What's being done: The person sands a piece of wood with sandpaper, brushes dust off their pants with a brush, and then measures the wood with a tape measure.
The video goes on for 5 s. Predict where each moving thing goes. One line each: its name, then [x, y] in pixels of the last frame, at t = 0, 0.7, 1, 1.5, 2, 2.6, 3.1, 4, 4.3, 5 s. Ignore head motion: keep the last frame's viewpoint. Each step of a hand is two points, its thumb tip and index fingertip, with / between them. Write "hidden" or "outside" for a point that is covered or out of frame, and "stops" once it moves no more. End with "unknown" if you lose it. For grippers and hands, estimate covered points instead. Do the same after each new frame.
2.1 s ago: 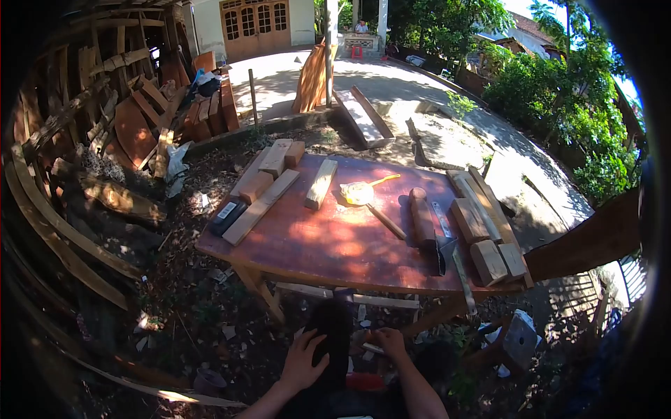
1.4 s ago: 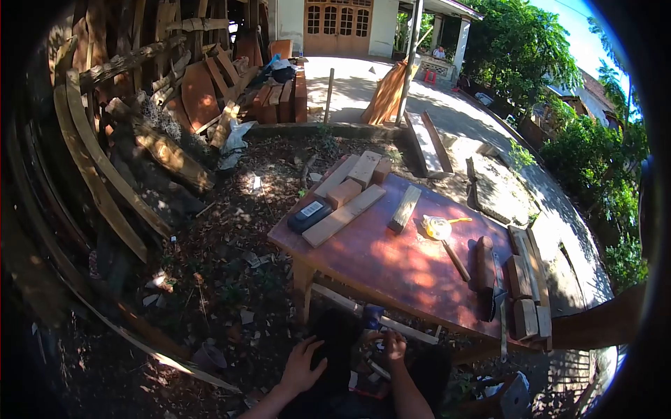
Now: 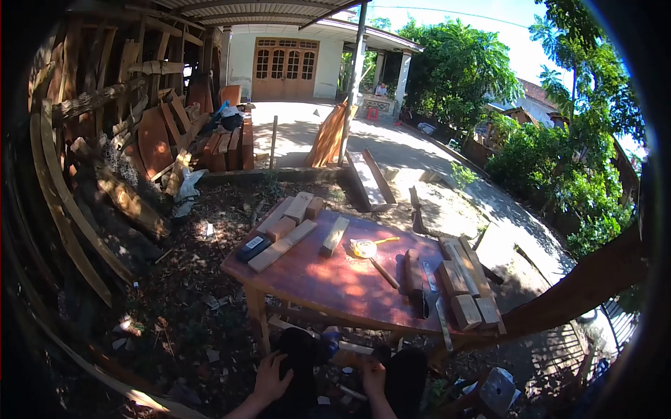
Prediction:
paintbrush with orange wooden handle: [354, 360] [347, 376] [355, 357] [335, 288] [336, 283] [329, 281] [327, 280] [324, 272] stops
left hand: [293, 373]/[284, 356] [345, 388]/[355, 368] [347, 364]/[361, 345] [338, 298]/[352, 286] [338, 288]/[351, 278] [336, 293]/[343, 274] [335, 291]/[340, 276] [338, 288]/[342, 269] stops
right hand: [363, 359]/[359, 361] [359, 369]/[350, 367] [385, 359]/[388, 348] [366, 303]/[368, 300] [363, 307]/[371, 306] [356, 304]/[364, 305] [363, 309]/[372, 307] [364, 302]/[368, 284] [363, 298]/[365, 289] [400, 249]/[405, 240]

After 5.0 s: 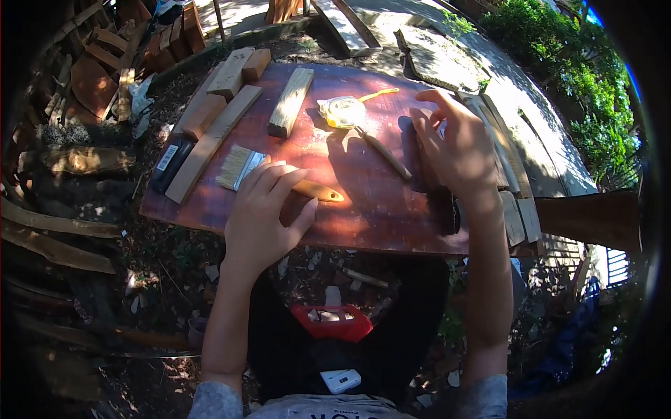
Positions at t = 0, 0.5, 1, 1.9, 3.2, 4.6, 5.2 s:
left hand: [308, 205]/[304, 172] [310, 193]/[309, 163] [356, 123]/[344, 92] [353, 119]/[350, 82] [355, 125]/[348, 87] [299, 107]/[284, 80] [318, 135]/[316, 122]

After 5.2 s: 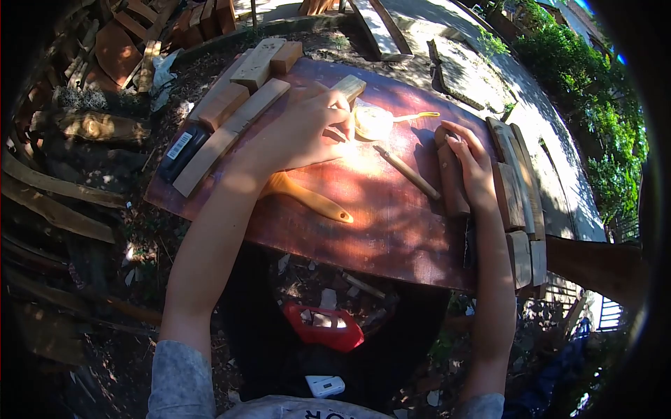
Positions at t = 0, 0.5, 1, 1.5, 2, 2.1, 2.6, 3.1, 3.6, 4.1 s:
left hand: [344, 147]/[343, 133] [334, 132]/[334, 128] [350, 105]/[344, 103] [353, 112]/[346, 112] [351, 113]/[347, 109] [351, 113]/[345, 108] [348, 109]/[341, 107] [351, 113]/[343, 108] [350, 112]/[346, 107] [350, 118]/[346, 115]
right hand: [452, 140]/[443, 124] [452, 140]/[443, 123] [358, 120]/[365, 100] [354, 126]/[362, 116] [364, 123]/[367, 116] [363, 123]/[367, 116] [362, 126]/[365, 116] [362, 127]/[366, 121] [363, 122]/[368, 119] [359, 130]/[363, 124]

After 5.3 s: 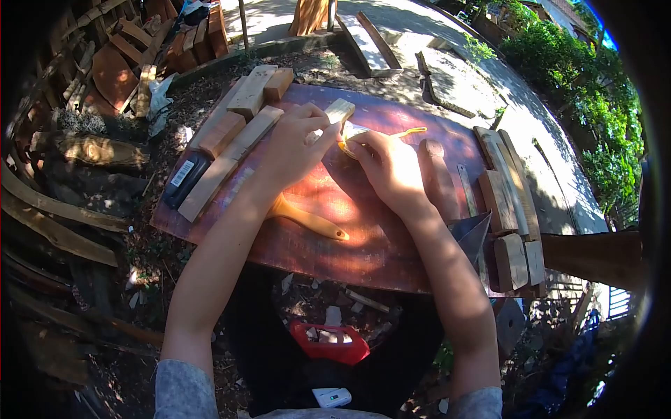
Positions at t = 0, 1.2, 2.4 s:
left hand: [338, 129]/[333, 136] [321, 111]/[321, 124] [324, 118]/[324, 127]
right hand: [354, 149]/[353, 143] [365, 136]/[392, 98] [391, 127]/[400, 155]

